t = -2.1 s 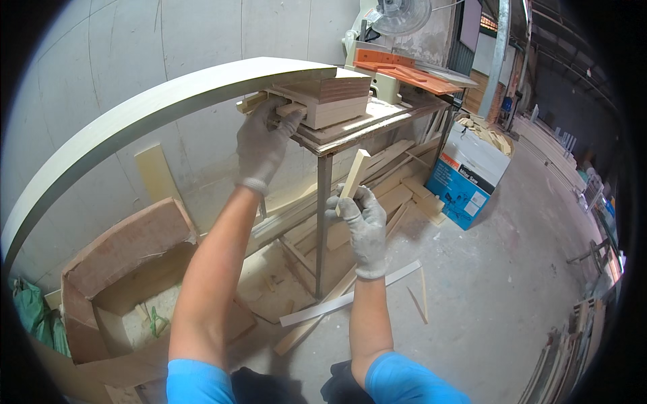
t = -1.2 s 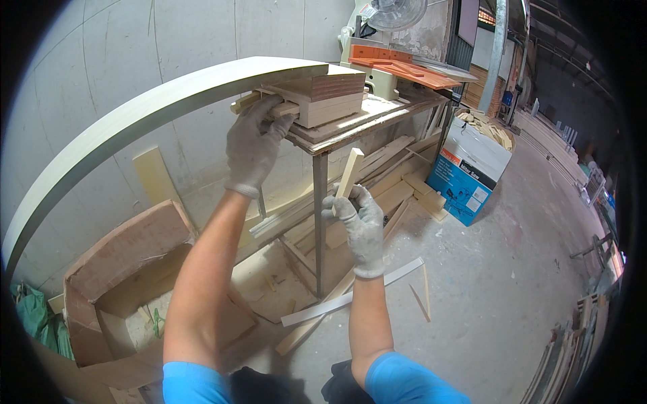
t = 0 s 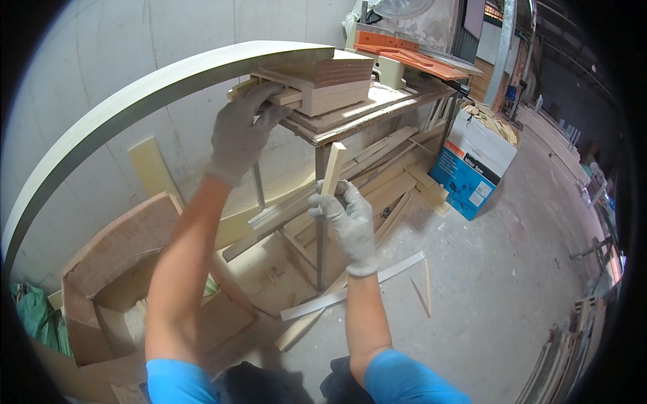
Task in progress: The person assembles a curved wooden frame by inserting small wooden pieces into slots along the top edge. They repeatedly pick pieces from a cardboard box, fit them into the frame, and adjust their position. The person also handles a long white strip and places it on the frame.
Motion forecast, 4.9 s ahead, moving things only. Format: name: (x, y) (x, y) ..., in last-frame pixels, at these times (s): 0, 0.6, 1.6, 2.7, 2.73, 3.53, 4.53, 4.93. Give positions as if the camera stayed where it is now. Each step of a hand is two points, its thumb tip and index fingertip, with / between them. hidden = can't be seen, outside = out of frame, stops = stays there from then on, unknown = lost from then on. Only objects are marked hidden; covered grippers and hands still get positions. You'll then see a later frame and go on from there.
short pale wooden strip: (332, 173) (294, 161) (314, 102) (351, 115) (351, 116) (354, 118) (312, 123) (281, 118)
left hand: (281, 110)/(276, 90) (274, 104)/(274, 86) (282, 107)/(279, 98) (273, 98)/(302, 77) (272, 97)/(303, 76) (301, 109)/(284, 92) (305, 118)/(293, 114) (306, 110)/(292, 106)
right hand: (323, 194)/(320, 185) (318, 179)/(324, 158) (338, 124)/(344, 108) (365, 138)/(373, 124) (363, 140)/(372, 125) (364, 138)/(372, 127) (345, 140)/(346, 123) (319, 131)/(312, 120)

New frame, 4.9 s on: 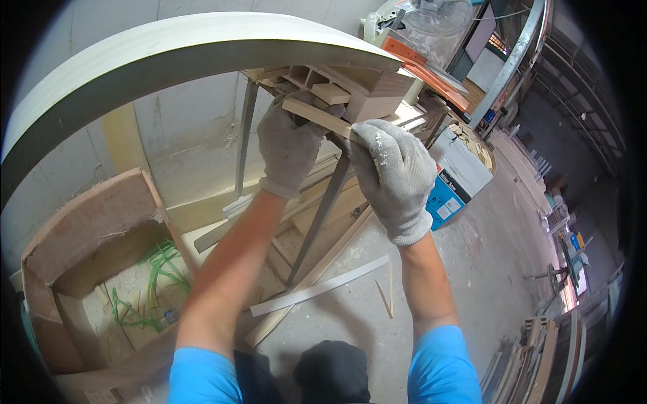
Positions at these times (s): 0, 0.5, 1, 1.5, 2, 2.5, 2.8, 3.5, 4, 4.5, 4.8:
short pale wooden strip: (321, 118) (321, 108) (307, 96) (310, 96) (371, 104) (339, 123) (328, 115) stops
left hand: (340, 113)/(321, 102) (334, 113)/(324, 102) (338, 113)/(326, 103) (333, 122)/(323, 107) (347, 117)/(326, 104) (338, 122)/(321, 106) (303, 121)/(282, 74) (303, 91)/(343, 69) (303, 86)/(340, 70) (305, 86)/(344, 65) (308, 86)/(344, 69)
right hand: (358, 143)/(361, 132) (350, 136)/(357, 126) (342, 130)/(342, 122) (342, 117)/(349, 107) (392, 141)/(407, 132) (368, 150)/(383, 127) (357, 134)/(364, 110) (349, 127)/(352, 112) stops

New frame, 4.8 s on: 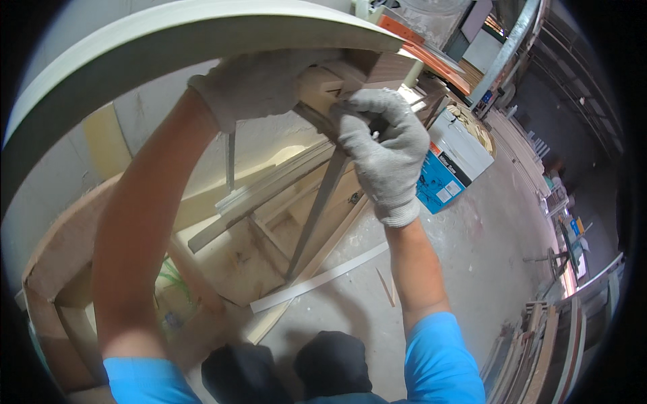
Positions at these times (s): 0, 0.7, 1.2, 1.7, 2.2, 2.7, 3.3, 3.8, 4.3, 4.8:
short pale wooden strip: (319, 102) (308, 91) (319, 106) (342, 115) (317, 102) (295, 84) (296, 86) (308, 80) (313, 71) (337, 79)
left hand: (294, 72)/(334, 50) (330, 106)/(318, 93) (327, 111)/(317, 95) (328, 108)/(311, 87) (327, 105)/(313, 97) (323, 104)/(308, 98) (331, 109)/(317, 98) (343, 99)/(326, 90) (348, 95)/(329, 84) (349, 104)/(327, 96)
right hand: (342, 118)/(346, 102) (344, 114)/(352, 101) (340, 133)/(353, 111) (367, 154)/(379, 136) (343, 127)/(355, 118) (315, 109)/(335, 112) (331, 112)/(344, 112) (337, 100)/(358, 102) (349, 101)/(342, 87) (372, 110)/(384, 102)

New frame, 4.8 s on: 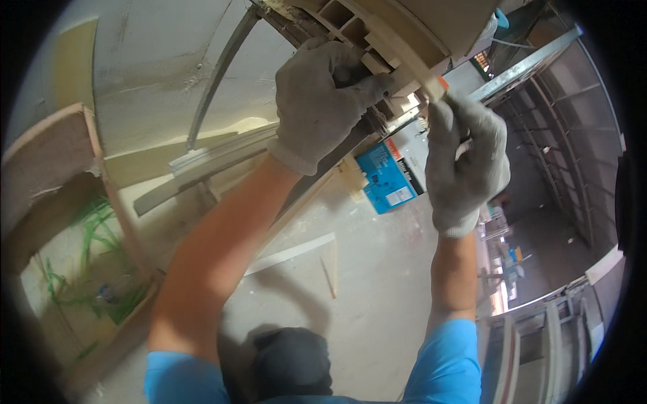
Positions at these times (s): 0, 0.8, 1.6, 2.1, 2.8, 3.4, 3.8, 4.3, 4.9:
short pale wooden strip: (406, 59) hidden (198, 249) (207, 249) (209, 254) (217, 245) (238, 245) (229, 248) (232, 246)
left hand: (387, 86)/(363, 70) (336, 110)/(323, 93) (94, 323)/(85, 306) (91, 316)/(85, 306) (87, 313)/(75, 296) (236, 23)/(217, 8) outside outside outside
right hand: (427, 101)/(446, 99) (412, 70)/(415, 59) (226, 254)/(223, 258) (235, 255)/(226, 255) (240, 260)/(229, 256) (245, 250)/(233, 249) (263, 251)/(252, 248) stops

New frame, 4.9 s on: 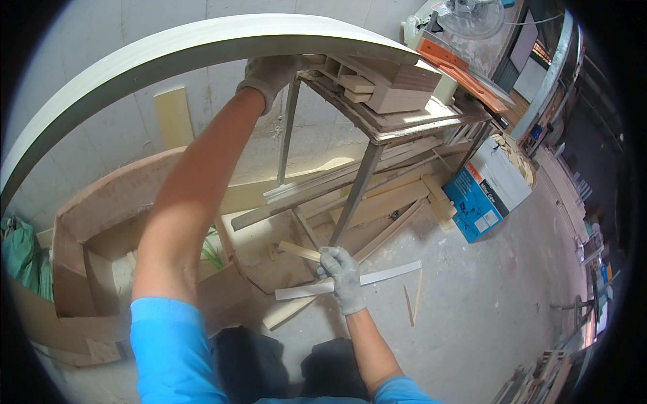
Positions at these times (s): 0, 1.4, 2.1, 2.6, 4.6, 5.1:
left hand: (307, 63)/(298, 52) (290, 40)/(283, 34) (291, 39)/(286, 34) (293, 39)/(288, 34) (297, 62)/(301, 58) (248, 115)/(251, 111)
right hand: (323, 256)/(320, 252) (333, 81)/(330, 70) (315, 80)/(320, 73) (320, 84)/(323, 67) (308, 72)/(312, 71) (334, 200)/(338, 181)

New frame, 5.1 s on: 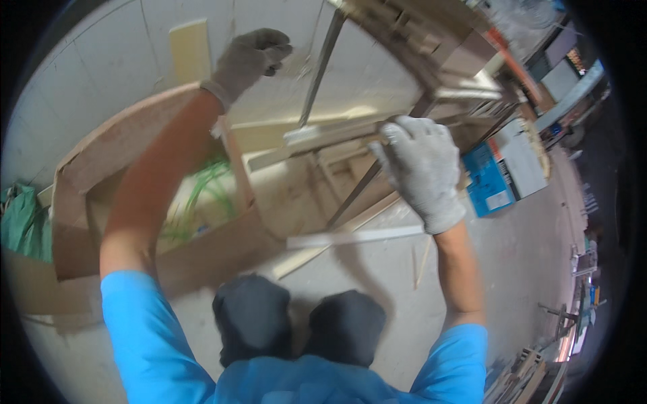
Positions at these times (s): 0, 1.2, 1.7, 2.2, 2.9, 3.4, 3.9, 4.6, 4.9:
thin pale wooden stick: hidden hidden hidden hidden (344, 216) (355, 206) (371, 193) (371, 191) (368, 196)
left hand: (284, 48)/(286, 44) (192, 206)/(191, 195) (201, 200)/(202, 191) (199, 190)/(196, 181) (417, 58)/(395, 39) (415, 45)/(400, 42) (424, 52)/(402, 46) stops
right hand: (377, 150)/(387, 129) (274, 204)/(288, 188) (290, 201)/(291, 199) (286, 202)/(288, 202) (341, 226)/(351, 227) (352, 224)/(362, 227) (368, 214)/(380, 216) (369, 214)/(378, 202) (367, 218)/(373, 205)

